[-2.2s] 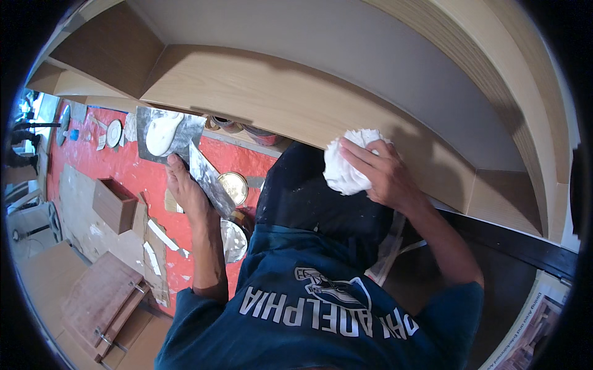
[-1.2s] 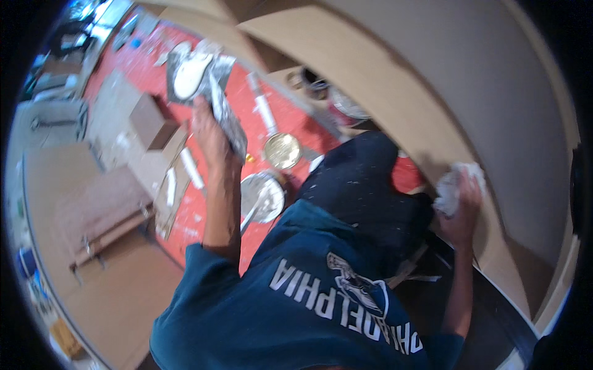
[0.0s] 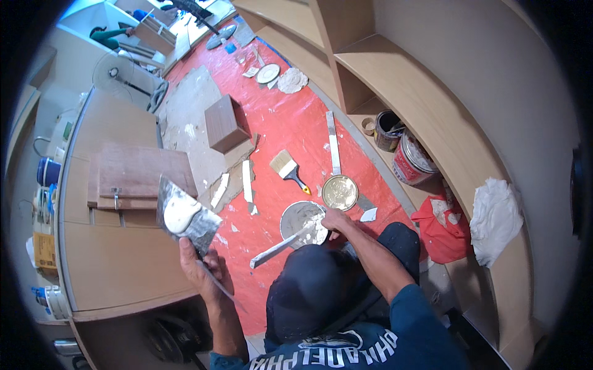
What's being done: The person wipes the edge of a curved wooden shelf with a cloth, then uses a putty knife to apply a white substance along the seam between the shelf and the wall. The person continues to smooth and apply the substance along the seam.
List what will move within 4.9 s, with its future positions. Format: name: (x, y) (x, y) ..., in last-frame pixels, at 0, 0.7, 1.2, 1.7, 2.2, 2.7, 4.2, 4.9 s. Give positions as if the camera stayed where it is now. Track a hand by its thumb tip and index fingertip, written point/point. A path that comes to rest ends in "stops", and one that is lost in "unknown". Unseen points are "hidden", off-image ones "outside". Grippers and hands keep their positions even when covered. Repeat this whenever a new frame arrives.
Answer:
metal scraper with white putty: (186, 215) (222, 89) (183, 75) (190, 79) (246, 52) (255, 50) (249, 133) (62, 126)
plain metal scraper blade: (219, 285) (289, 161) (242, 96) (239, 91) (228, 116) (238, 121) (264, 170) (49, 151)
putty can with stirring stick: (305, 225) (312, 148) (305, 135) (298, 124) (293, 114) stops
gold can lid: (340, 192) (340, 192) (340, 192) (340, 192) (344, 184) (326, 161) hidden hidden
left hand: (182, 240)/(198, 239) (230, 113)/(253, 118) (190, 83)/(208, 82) (201, 80)/(216, 85) (234, 73)/(255, 77) (243, 73)/(262, 79) (242, 148)/(258, 152) (56, 152)/(68, 159)
right hand: (323, 220)/(326, 219) (322, 167)/(319, 173) (301, 113)/(314, 115) (333, 175)/(367, 164) (330, 195)/(360, 172) (313, 172)/(341, 148) (320, 178)/(321, 181) (55, 126)/(60, 128)

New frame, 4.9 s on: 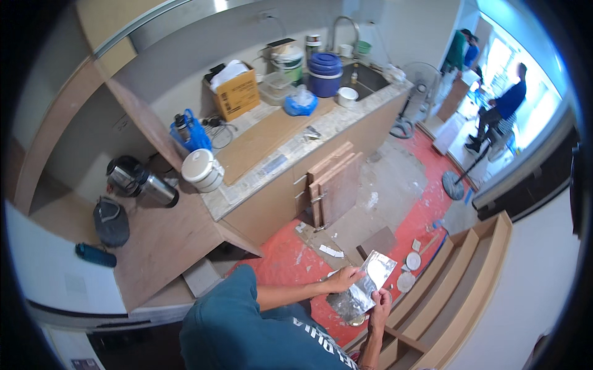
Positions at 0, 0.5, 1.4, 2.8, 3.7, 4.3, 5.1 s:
metal scraper with white putty: (378, 268) (352, 224) (351, 139) (271, 156) stops
plain metal scraper blade: (362, 294) (340, 245) (337, 166) (258, 183) (245, 172) stops
left hand: (362, 273)/(357, 278) (323, 221)/(331, 228) (328, 143)/(329, 147) (235, 185)/(238, 189) (231, 166)/(219, 169) (356, 206)/(349, 210) (218, 126)/(211, 129)
right hand: (375, 292)/(373, 292) (351, 255)/(351, 252) (378, 196)/(374, 201) (373, 169)/(375, 173) (395, 197)/(395, 202) (409, 218)/(411, 223) (387, 211)/(389, 215)

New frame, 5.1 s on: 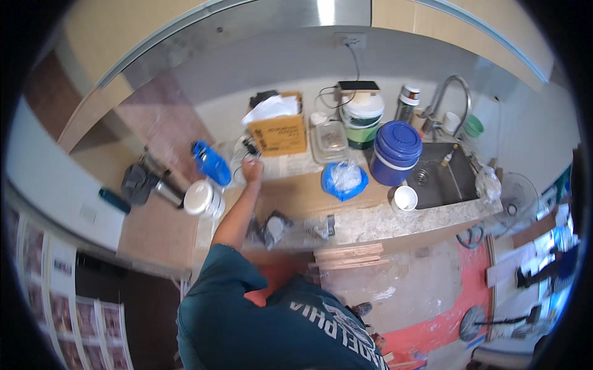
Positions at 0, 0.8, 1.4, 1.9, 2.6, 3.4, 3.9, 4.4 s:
black charger with cable: (250, 147) (238, 143) (267, 158) (364, 65) (340, 37) (348, 97) (358, 65) (338, 42)
left hand: (253, 158)/(246, 158) (247, 143)/(245, 149) (276, 170)/(282, 150) (237, 166)/(253, 164) (280, 197)/(287, 192) (285, 173)/(292, 173) (298, 152)/(305, 153) (293, 163)/(301, 160)
right hand: (374, 327)/(371, 332) (353, 299)/(351, 302) (286, 168)/(293, 162) (401, 80)/(407, 79) (368, 47)/(372, 40) (369, 49)/(372, 40) (371, 47)/(374, 39) (364, 44)/(369, 37)

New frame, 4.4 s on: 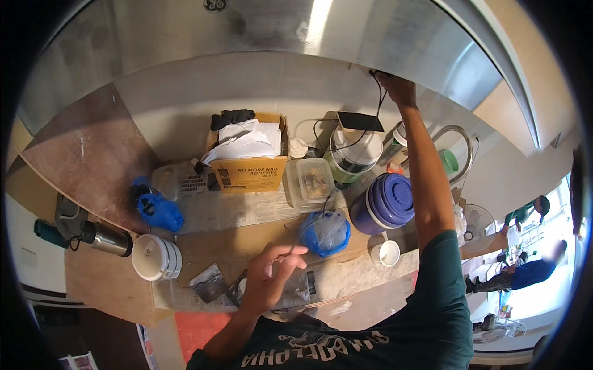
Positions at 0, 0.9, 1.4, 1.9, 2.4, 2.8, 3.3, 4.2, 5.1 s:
black charger with cable: (378, 78) (411, 94) (416, 97) (410, 93) (459, 139) (470, 144) (461, 133) (306, 235) (345, 222)
black smartphone: hidden hidden hidden hidden hidden hidden hidden (273, 324) (257, 318)
left hand: (296, 259)/(303, 251) (329, 296)/(335, 288) (342, 304)/(349, 297) (294, 263)/(302, 256) (234, 317)/(232, 321) (243, 299)/(241, 302) (237, 296)/(236, 297) (257, 353)/(262, 351) (219, 296)/(271, 304)
right hand: (380, 71)/(388, 64) (379, 268)/(375, 251) (375, 286)/(351, 271) (389, 342)/(388, 334) outside/(420, 332) (353, 359)/(366, 326) (367, 332)/(358, 328) (304, 303)/(304, 293) (323, 304)/(313, 299)

